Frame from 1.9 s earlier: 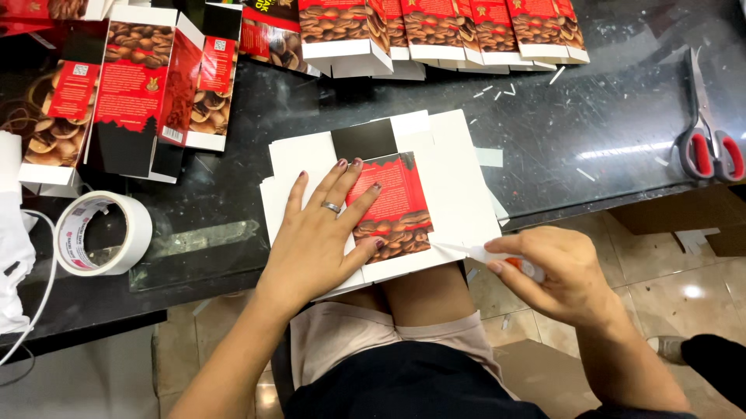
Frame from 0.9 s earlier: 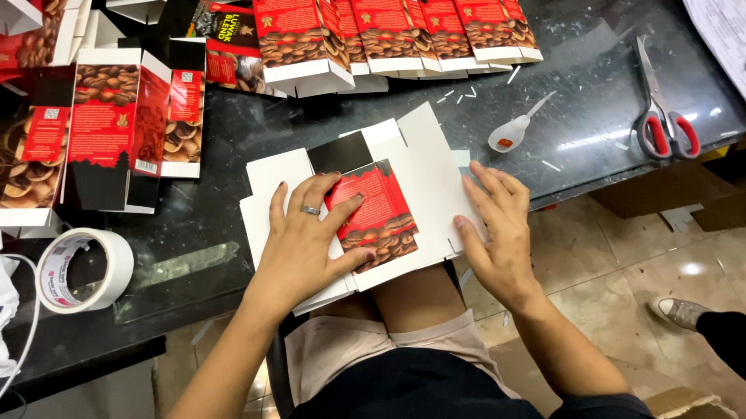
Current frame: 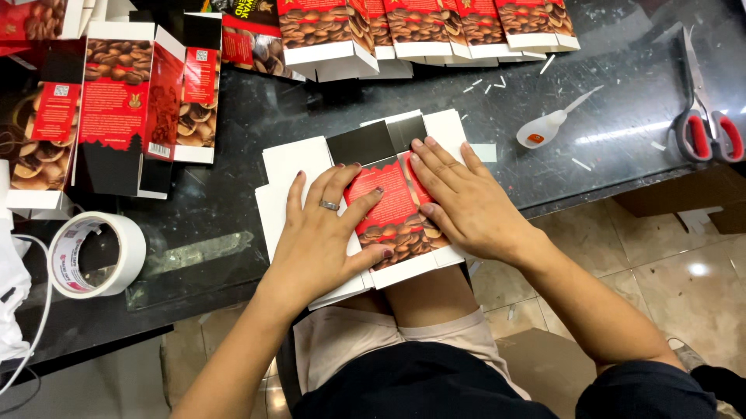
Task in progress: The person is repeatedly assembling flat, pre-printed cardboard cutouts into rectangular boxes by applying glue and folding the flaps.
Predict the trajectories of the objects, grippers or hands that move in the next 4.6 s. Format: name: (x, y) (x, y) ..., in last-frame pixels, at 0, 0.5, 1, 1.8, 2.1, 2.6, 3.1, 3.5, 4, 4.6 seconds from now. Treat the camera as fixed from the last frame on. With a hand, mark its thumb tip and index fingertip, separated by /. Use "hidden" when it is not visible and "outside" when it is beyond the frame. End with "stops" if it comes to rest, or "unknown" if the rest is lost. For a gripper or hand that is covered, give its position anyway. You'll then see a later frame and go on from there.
red printed coffee carton: (394, 204) (392, 205) (396, 208) outside (512, 5) outside stops
red printed coffee carton: hidden hidden (391, 219) (391, 219) (391, 219) (373, 218) (377, 217) (360, 216) (360, 219) (370, 209)
left hand: (388, 247)/(377, 198) (388, 248)/(378, 193) (377, 248)/(308, 180) (326, 226)/(310, 182) (338, 227)/(337, 181) (288, 258)/(248, 223) (274, 244)/(242, 213) (259, 241)/(237, 218) (251, 239)/(230, 216) (274, 242)/(236, 206)
right hand: (425, 206)/(410, 158) (425, 212)/(411, 166) (444, 231)/(447, 193) outside outside outside (551, 250)/(550, 231) outside unknown

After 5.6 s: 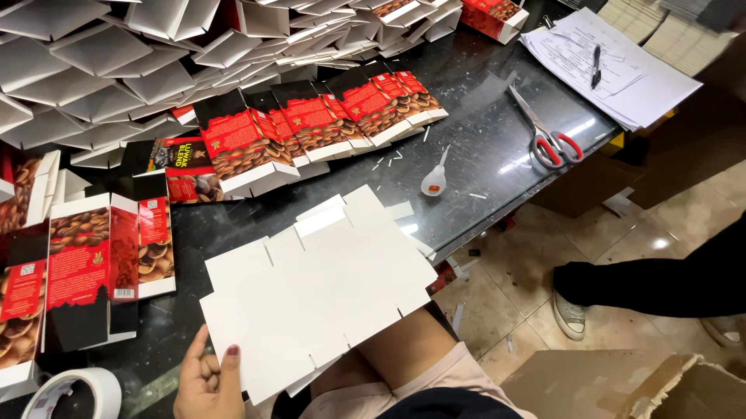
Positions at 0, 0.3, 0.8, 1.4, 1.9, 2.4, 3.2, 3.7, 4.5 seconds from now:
small glue bottle: (435, 180) (435, 180) (435, 180) (435, 180) (436, 202) (409, 238) (406, 239) (419, 257) (434, 288)
red printed coffee carton: (317, 291) (321, 287) (333, 295) (339, 292) (340, 292) (339, 289) stops
left hand: (237, 347)/(203, 327) (240, 348)/(199, 327) (262, 369)/(222, 348) (341, 319)/(315, 282) (342, 321)/(327, 279) stops
right hand: (239, 122)/(256, 128) (179, 225)/(204, 219) (317, 349)/(295, 302) (396, 295)/(376, 303) (433, 213)/(436, 185) (395, 241)/(394, 231) (392, 240)/(393, 233) (405, 261)/(406, 252) (422, 295)/(421, 280)

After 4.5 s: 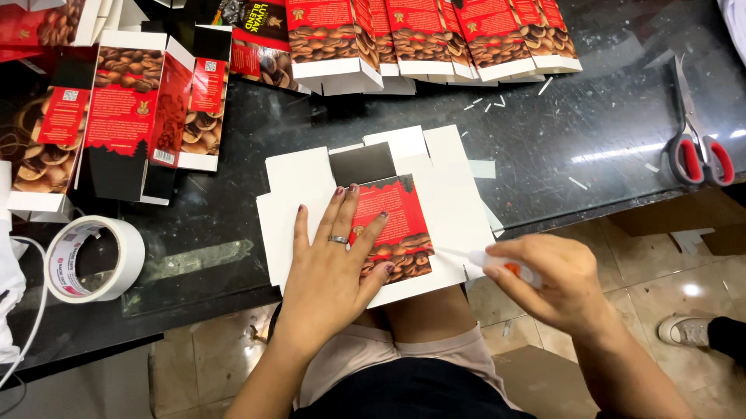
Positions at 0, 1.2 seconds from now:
small glue bottle: (504, 265) (546, 157)
red printed coffee carton: (385, 223) (397, 232)
right hand: (486, 268)/(491, 252) (485, 242)/(488, 205)

